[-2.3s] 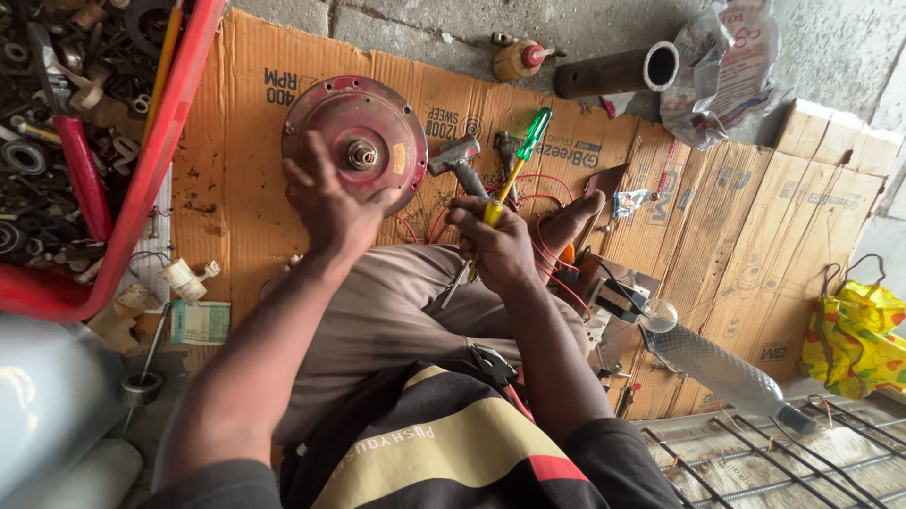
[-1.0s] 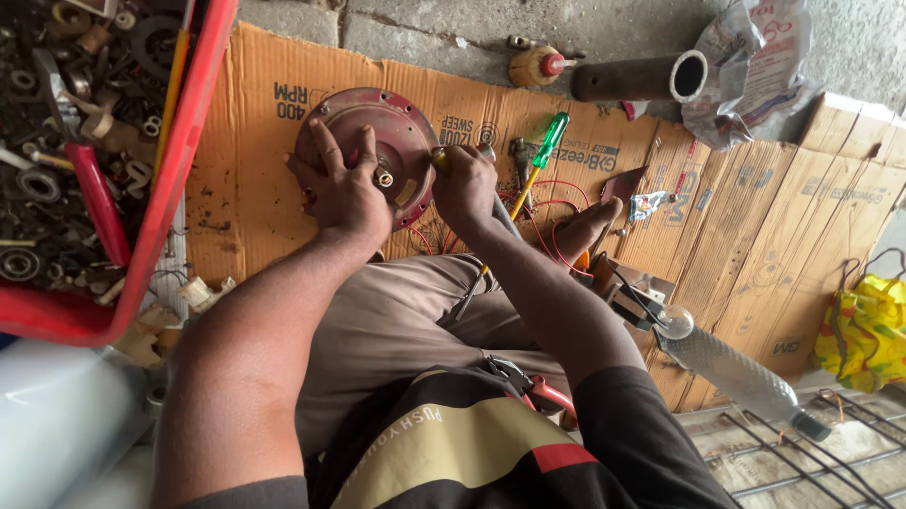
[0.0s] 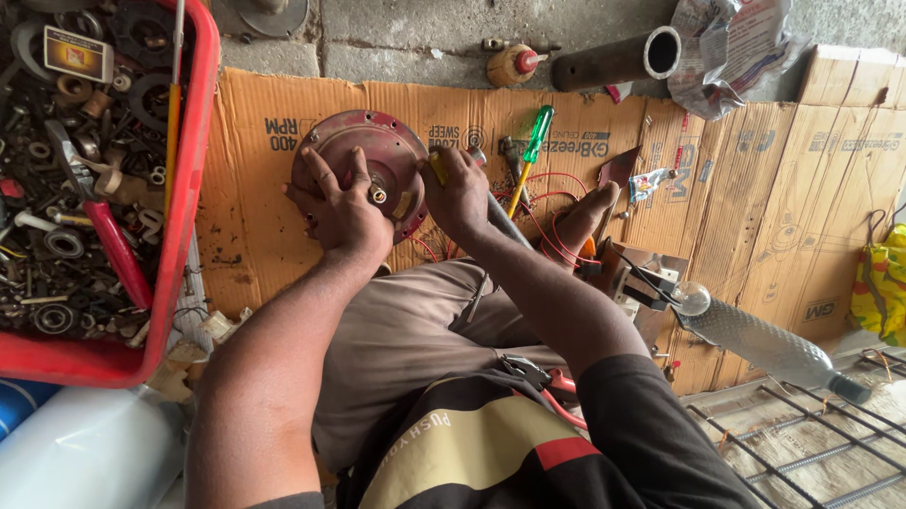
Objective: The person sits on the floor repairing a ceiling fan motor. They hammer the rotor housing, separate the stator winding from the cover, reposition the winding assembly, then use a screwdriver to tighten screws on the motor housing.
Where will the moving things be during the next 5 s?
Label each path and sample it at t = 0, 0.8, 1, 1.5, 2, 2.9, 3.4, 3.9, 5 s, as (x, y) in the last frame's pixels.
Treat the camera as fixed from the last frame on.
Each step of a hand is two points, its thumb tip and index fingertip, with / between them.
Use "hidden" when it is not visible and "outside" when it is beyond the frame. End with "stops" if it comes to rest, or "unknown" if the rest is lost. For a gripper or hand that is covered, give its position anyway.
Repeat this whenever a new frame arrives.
hammer with dark handle: (507, 225) (507, 225) (507, 225) (507, 225) (507, 225) (490, 279) (75, 294) (21, 190) (87, 301)
long screwdriver with green handle and yellow shaft: (515, 198) (515, 198) (515, 198) (515, 198) (515, 198) (515, 198) (507, 196) (550, 224) (507, 126)
small yellow screwdriver: (436, 167) (435, 174) (437, 166) (438, 166) (572, 147) (564, 152) stops
left hand: (375, 219)/(360, 150) (374, 222)/(356, 151) (375, 224)/(356, 149) (373, 223)/(356, 150) (393, 230)/(354, 155) (381, 240)/(378, 231) (60, 395)/(98, 387) outside/(45, 270) (466, 151)/(471, 122)
right hand: (414, 150)/(431, 148) (415, 161)/(429, 157) (414, 157)/(434, 161) (414, 157)/(434, 159) (544, 141)/(547, 140) (528, 265)/(512, 225) (507, 159)/(506, 168) (555, 246)/(548, 222) (527, 150)/(590, 91)

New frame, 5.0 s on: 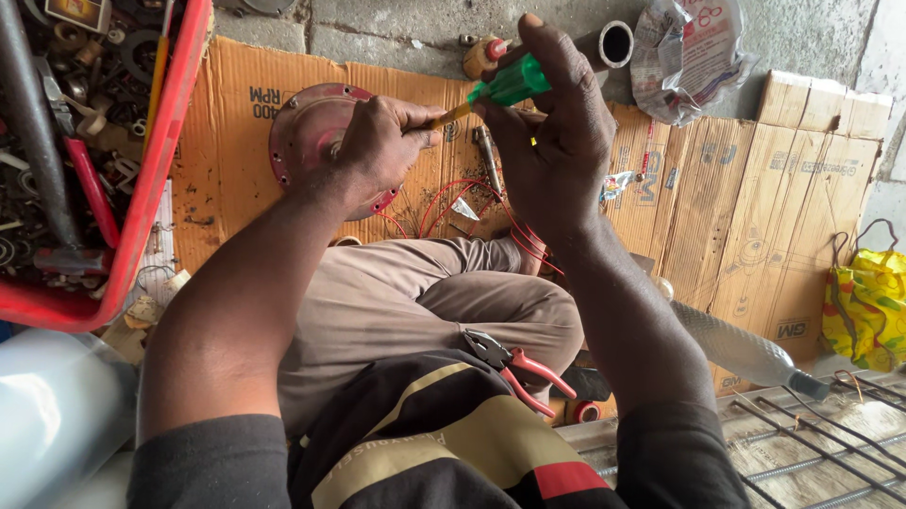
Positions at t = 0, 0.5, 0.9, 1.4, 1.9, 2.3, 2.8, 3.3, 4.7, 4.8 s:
round maroon fan motor housing: (333, 148) (333, 148) (333, 148) (342, 149) (345, 147) (369, 124) (379, 116) (371, 116) stops
long screwdriver with green handle and yellow shaft: (474, 103) (476, 104) (462, 108) (470, 121) (502, 128) (503, 207) (473, 240) (457, 259) (457, 264) (453, 267)
left hand: (440, 138)/(446, 111) (443, 139)/(447, 114) (436, 135)/(441, 106) (323, 141)/(296, 140) (334, 139)/(301, 140) (370, 112)/(319, 75) (381, 119)/(339, 52) (392, 129)/(323, 65) (383, 129)/(325, 71) (382, 130)/(325, 71)
right hand: (484, 109)/(533, 42) (487, 108)/(539, 45) (477, 119)/(517, 46) (497, 108)/(522, 51) (557, 120)/(583, 82) (565, 250)/(564, 226) (526, 321)/(524, 284) (518, 376)/(512, 360) (510, 372)/(509, 356) (507, 379)/(506, 368)

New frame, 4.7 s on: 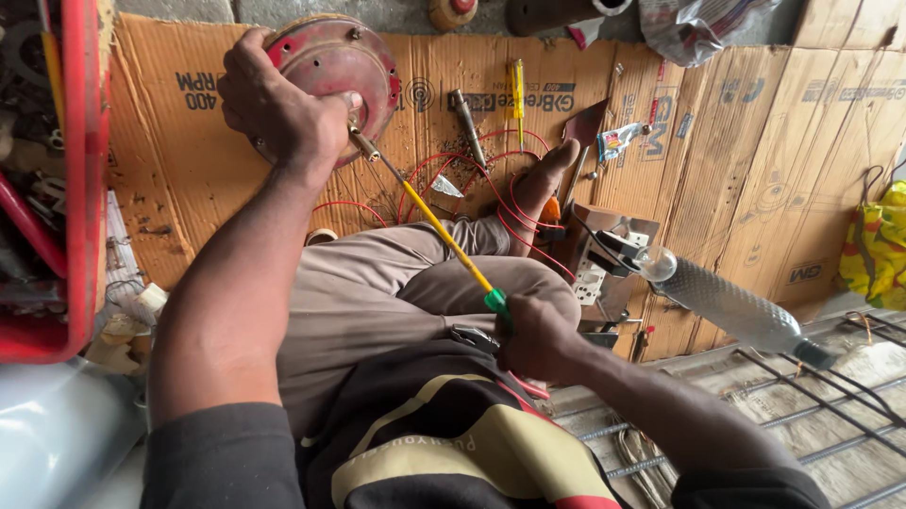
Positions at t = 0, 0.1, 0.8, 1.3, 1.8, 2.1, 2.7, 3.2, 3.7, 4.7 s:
round maroon fan motor housing: (326, 89) (324, 83) (327, 82) (329, 94) (297, 135) (292, 135) (335, 115) (344, 119) (343, 119) (355, 118)
long screwdriver with green handle and yellow shaft: (446, 236) (442, 241) (443, 257) (448, 240) (472, 223) (480, 222) (468, 231) (465, 234) (463, 234) (474, 243)
left hand: (348, 93)/(265, 31) (346, 93)/(264, 31) (338, 116)/(243, 66) (329, 113)/(234, 67) (278, 115)/(247, 133) (285, 110)/(243, 109) (345, 92)/(281, 31) (341, 102)/(277, 33) (341, 105)/(275, 36) (340, 102)/(284, 40)
right hand: (505, 344)/(504, 328) (501, 354)/(501, 342) (519, 387)/(505, 361) (522, 364)/(509, 332) (513, 314)/(509, 305) (547, 302)/(538, 280) (530, 304)/(528, 280) (526, 300)/(514, 280) (526, 295)/(513, 278) (543, 289)/(531, 295)

